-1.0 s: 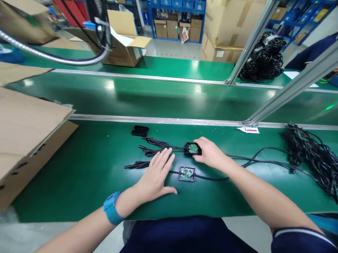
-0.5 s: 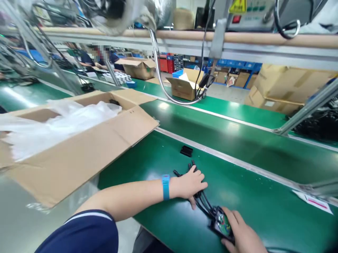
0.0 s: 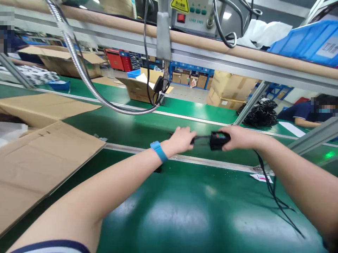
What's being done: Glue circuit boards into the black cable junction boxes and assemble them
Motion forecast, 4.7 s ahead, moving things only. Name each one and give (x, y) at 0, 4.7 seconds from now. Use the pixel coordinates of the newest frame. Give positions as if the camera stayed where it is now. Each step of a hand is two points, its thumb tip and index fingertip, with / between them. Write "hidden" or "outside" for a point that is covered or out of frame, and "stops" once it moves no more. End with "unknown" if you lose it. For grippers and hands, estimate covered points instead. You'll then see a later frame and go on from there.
black junction box with board and cables: (219, 138) (142, 134)
black junction box with board and cables: (218, 145) (137, 140)
right hand: (221, 149)/(215, 139) (174, 206)/(178, 191)

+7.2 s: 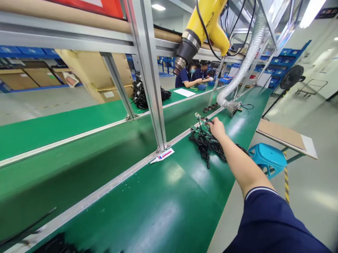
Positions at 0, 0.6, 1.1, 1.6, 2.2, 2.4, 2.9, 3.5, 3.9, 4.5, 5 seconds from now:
round green circuit board with cables: (198, 116) (227, 54) (133, 199) (147, 183) (164, 208) (153, 194) (157, 183) (146, 190) (136, 233) hidden outside
round green circuit board with cables: hidden hidden hidden hidden hidden hidden (168, 201) (161, 213) (155, 252) hidden outside
round green circuit board with cables: hidden hidden hidden hidden hidden hidden (182, 220) (178, 242) outside hidden outside
round green circuit board with cables: hidden hidden hidden hidden hidden hidden (199, 246) outside outside hidden outside
right hand: (210, 124)/(212, 123) (244, 109)/(246, 103) (161, 216)/(168, 206) (171, 226)/(167, 211) outside (199, 231)/(202, 219) (207, 224)/(211, 224) outside outside outside (171, 221)/(170, 207)

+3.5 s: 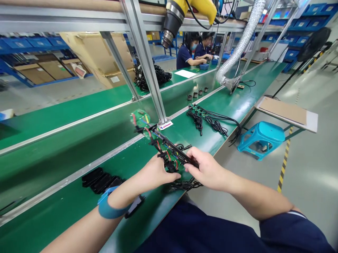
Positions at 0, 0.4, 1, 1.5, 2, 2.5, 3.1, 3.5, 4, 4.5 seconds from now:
round green circuit board with cables: (139, 118) (132, 124) outside (93, 211) (89, 210) (84, 179) (67, 194) (71, 188) (73, 179) (72, 193)
round green circuit board with cables: (149, 133) (142, 136) outside (104, 220) (105, 220) (104, 218) (106, 197) (106, 191) (104, 194) (91, 197)
round green circuit board with cables: (158, 144) (153, 149) outside (110, 231) (103, 232) stops
round green circuit board with cables: (167, 155) (164, 162) outside (117, 241) (111, 245) stops
round green circuit board with cables: (177, 167) (176, 176) hidden outside outside stops
left hand: (181, 174)/(183, 161) (170, 186)/(179, 175) outside outside (100, 210)/(88, 216) (90, 179)/(84, 176) (73, 230)/(68, 228) (38, 225)/(47, 226) (11, 215)/(23, 215) (69, 218)/(75, 220)
right hand: (186, 166)/(188, 164) (183, 172)/(189, 164) (161, 160)/(164, 161) (167, 164)/(166, 157) (132, 180)/(130, 175) (97, 226)/(109, 214) (98, 201)/(100, 197) (99, 190)/(102, 190) (95, 194)/(99, 194) (101, 184)/(111, 182)

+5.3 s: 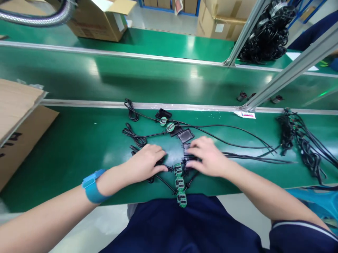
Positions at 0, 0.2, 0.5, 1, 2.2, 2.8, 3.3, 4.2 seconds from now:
round green circuit board with cables: (178, 169) (179, 170) (181, 172) (179, 160) (180, 137) stops
round green circuit board with cables: (180, 183) (180, 183) (180, 183) (180, 183) (180, 183) (182, 173) (182, 156) (189, 152)
left hand: (167, 164)/(164, 158) (163, 168)/(159, 168) (160, 179)/(154, 181) (157, 165)/(154, 171) (177, 169)/(173, 162) (184, 179)/(176, 178) (185, 158)/(175, 158) (187, 158)/(176, 156)
right hand: (190, 161)/(191, 152) (177, 175)/(182, 169) (180, 175)/(183, 172) (178, 159)/(182, 158) (204, 174)/(204, 170) (187, 201)/(190, 195) (223, 152)/(221, 151) (276, 123)/(287, 121)

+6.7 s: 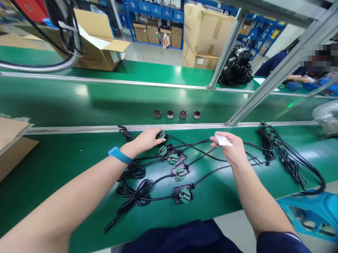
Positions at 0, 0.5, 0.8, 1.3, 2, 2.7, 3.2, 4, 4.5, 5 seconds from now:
white glue tube: (223, 141) (201, 124) (188, 116) (151, 122) (144, 129) (143, 132) (172, 114) (193, 146) (178, 162) (183, 167)
round green circuit board with cables: (162, 135) (159, 134) (160, 136) (160, 136) (159, 136) (158, 136) (154, 135) (162, 141) stops
left hand: (165, 140)/(164, 132) (162, 142)/(160, 127) (158, 141)/(157, 135) (155, 142)/(155, 136) (154, 141)/(155, 139) (153, 142)/(154, 139) (149, 135)/(149, 138) (195, 158)/(190, 160) (186, 166)/(183, 167) (189, 172)/(184, 181)
right hand: (215, 139)/(216, 134) (198, 125)/(199, 128) (182, 117)/(183, 117) (151, 126)/(156, 130) (149, 129)/(150, 133) (149, 130)/(150, 134) (170, 109)/(171, 115) (186, 156)/(177, 164) (175, 185)/(178, 193) (182, 170)/(175, 167)

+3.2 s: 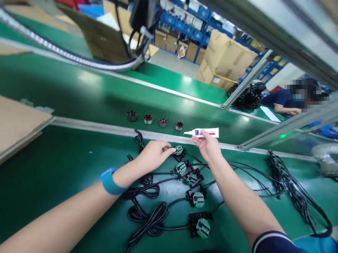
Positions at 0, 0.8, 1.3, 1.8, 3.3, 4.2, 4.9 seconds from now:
white glue tube: (204, 133) (231, 173) (215, 188) (220, 196) (173, 137) (174, 138) (171, 143)
round green circuit board with cables: (179, 150) (192, 160) (192, 160) (192, 160) (179, 150) (178, 150) (176, 152)
left hand: (176, 150)/(173, 152) (243, 194)/(226, 190) (232, 201)/(218, 197) (233, 208)/(222, 216) (169, 154)/(169, 154) stops
right hand: (202, 127)/(199, 132) (231, 188)/(213, 193) (212, 219)/(212, 229) (218, 201)/(210, 195) (173, 142)/(177, 145) (174, 143)/(177, 146) (170, 147)/(173, 150)

